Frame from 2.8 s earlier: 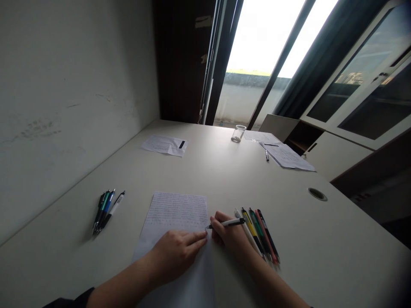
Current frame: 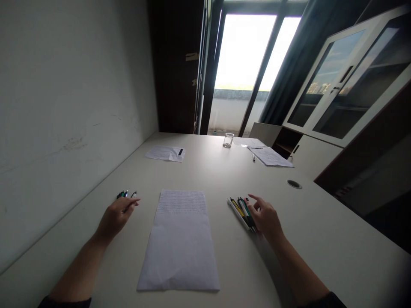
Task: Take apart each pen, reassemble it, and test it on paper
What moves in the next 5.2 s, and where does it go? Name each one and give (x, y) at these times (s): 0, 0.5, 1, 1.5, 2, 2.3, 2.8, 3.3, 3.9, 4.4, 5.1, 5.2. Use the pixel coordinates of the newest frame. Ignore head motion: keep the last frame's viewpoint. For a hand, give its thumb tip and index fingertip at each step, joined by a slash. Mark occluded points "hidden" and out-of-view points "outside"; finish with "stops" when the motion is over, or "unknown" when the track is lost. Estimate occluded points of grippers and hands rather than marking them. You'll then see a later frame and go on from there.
green pen barrel: (121, 195) (121, 195) (120, 201) (121, 201) (121, 201) (121, 201) (121, 196) (129, 198) (131, 200) (131, 200) (164, 202) (168, 199)
left hand: (134, 204)/(139, 200) (119, 201)/(120, 199) (121, 205)/(120, 201) (119, 205)/(118, 201) (121, 206)/(119, 200) (120, 205)/(118, 198) (128, 199)/(119, 186) (134, 203)/(119, 184) (135, 203)/(124, 185) (135, 203)/(123, 185) (164, 203)/(154, 192) (166, 199)/(158, 192)
right hand: (249, 203)/(249, 196) (251, 201)/(250, 198) (251, 202)/(249, 199) (251, 202)/(249, 200) (250, 203)/(247, 201) (250, 203)/(246, 202) (249, 205)/(245, 201) (247, 206)/(243, 202) (247, 207)/(242, 203) (246, 207)/(242, 203) (198, 218)/(193, 217) (192, 214)/(189, 212)

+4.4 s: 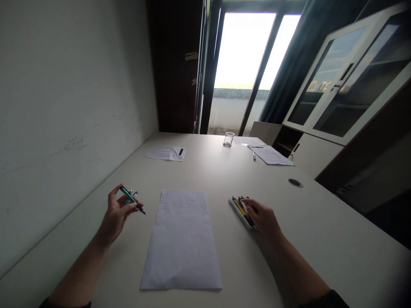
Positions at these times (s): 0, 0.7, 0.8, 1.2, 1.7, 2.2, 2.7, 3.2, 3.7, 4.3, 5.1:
green pen barrel: (132, 200) (167, 203) (170, 200) (167, 197) (165, 194) (165, 195) (164, 194) (164, 194) (160, 196) stops
left hand: (137, 203)/(124, 185) (165, 202)/(155, 192) (168, 198)/(159, 192) (167, 195)/(161, 191) (164, 192)/(162, 191) (165, 193)/(163, 194) (164, 193)/(162, 192) (163, 192)/(161, 192) (166, 194)/(168, 195) stops
right hand: (248, 206)/(243, 202) (200, 217)/(195, 216) (193, 213)/(190, 212) (184, 200)/(184, 207) (181, 193)/(183, 203) (181, 197)/(181, 204) (180, 199)/(180, 198) (181, 199)/(180, 196) (180, 200)/(179, 200) stops

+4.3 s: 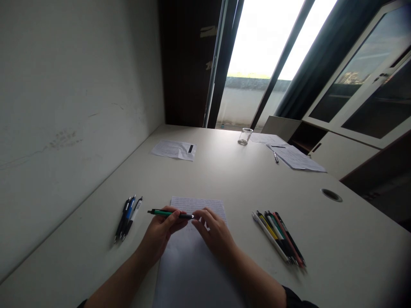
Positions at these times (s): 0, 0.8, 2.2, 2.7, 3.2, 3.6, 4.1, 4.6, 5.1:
green pen barrel: (170, 214) (170, 215) (160, 209) (153, 208) (155, 210) (156, 210) (163, 211) (159, 210) (156, 210)
silver pen tip cone: hidden hidden (194, 219) (186, 227) (178, 237) (172, 245) stops
left hand: (178, 212)/(181, 214) (179, 214)/(181, 214) (165, 204)/(164, 200) (159, 203)/(157, 200) (160, 204)/(158, 202) (161, 204)/(159, 202) (168, 206)/(166, 203) (164, 204)/(163, 201) (161, 204)/(157, 201)
right hand: (195, 221)/(193, 219) (194, 222)/(194, 217) (194, 221)/(193, 220) (186, 240)/(186, 242) (178, 247)/(177, 247) (181, 235)/(177, 234) (188, 220)/(188, 219) (191, 217)/(190, 219) (194, 216)/(193, 217)

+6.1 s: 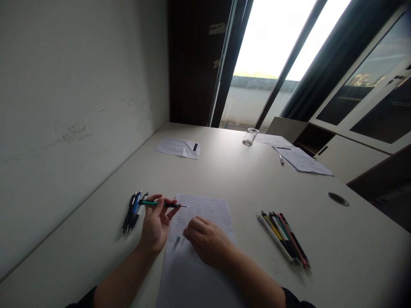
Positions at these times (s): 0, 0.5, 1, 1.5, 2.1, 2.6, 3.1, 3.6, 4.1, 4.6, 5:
green pen barrel: (159, 204) (159, 205) (160, 205) (165, 205) (164, 204) (166, 202) (179, 211) (186, 222) (188, 225) (188, 225) (184, 218)
small pen spring: (188, 227) (184, 235) stops
thin ink refill: hidden hidden hidden (190, 213) (196, 212) (199, 239) (195, 253) stops
left hand: (164, 198)/(161, 196) (164, 199)/(161, 196) (164, 199)/(161, 196) (170, 200)/(168, 196) (168, 200)/(166, 197) (170, 200)/(172, 195) (185, 212)/(190, 210) (194, 228)/(198, 224) (197, 232)/(201, 228) (197, 231)/(199, 226) (193, 223)/(194, 220)
right hand: (188, 236)/(185, 237) (189, 237)/(182, 236) (190, 229)/(184, 229) (194, 218)/(193, 215) (211, 214)/(209, 217) (212, 251)/(208, 255) (200, 271)/(199, 269) (205, 245)/(202, 242) (204, 245)/(200, 245) (204, 246)/(200, 245) (202, 247)/(198, 241)

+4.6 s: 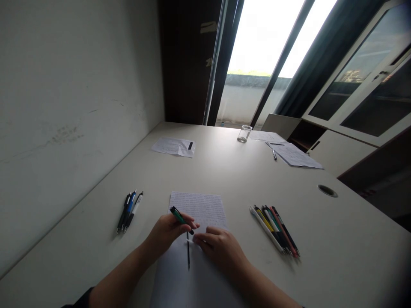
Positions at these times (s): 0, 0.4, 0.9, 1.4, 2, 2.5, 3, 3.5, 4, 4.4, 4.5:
green pen barrel: (182, 221) (177, 214) (175, 213) stops
small white plastic pen part: (189, 240) (190, 239) (193, 241) (198, 240) (203, 240) hidden hidden hidden hidden hidden hidden
left hand: (190, 226)/(192, 221) (186, 218)/(188, 216) (184, 215)/(185, 213) stops
right hand: (198, 240)/(195, 240) (196, 241)/(193, 236) (196, 238)/(197, 243) (202, 239)/(197, 240) (203, 237)/(198, 239) (205, 232)/(198, 233) (205, 233)/(202, 236) (205, 231)/(201, 234) (203, 231)/(201, 232) (206, 235)/(199, 234) (206, 235)/(199, 235)

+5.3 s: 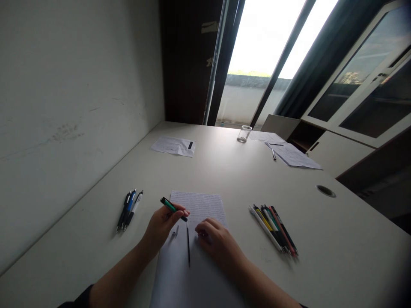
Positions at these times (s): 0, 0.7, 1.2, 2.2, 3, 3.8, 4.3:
green pen barrel: (174, 210) (176, 212) (179, 218) (177, 213) (172, 206) stops
black pen grip sleeve: hidden (188, 222) (194, 225) (199, 222) (214, 217) (226, 221) (223, 225)
left hand: (183, 212)/(184, 211) (184, 215)/(186, 213) (189, 224)/(191, 221) (183, 215)/(186, 215) (173, 205)/(175, 201) stops
right hand: (204, 235)/(197, 235) (198, 235)/(196, 228) (200, 231)/(198, 229) (208, 227)/(205, 225) (221, 224)/(221, 220) (233, 226)/(235, 224) (229, 225)/(229, 223)

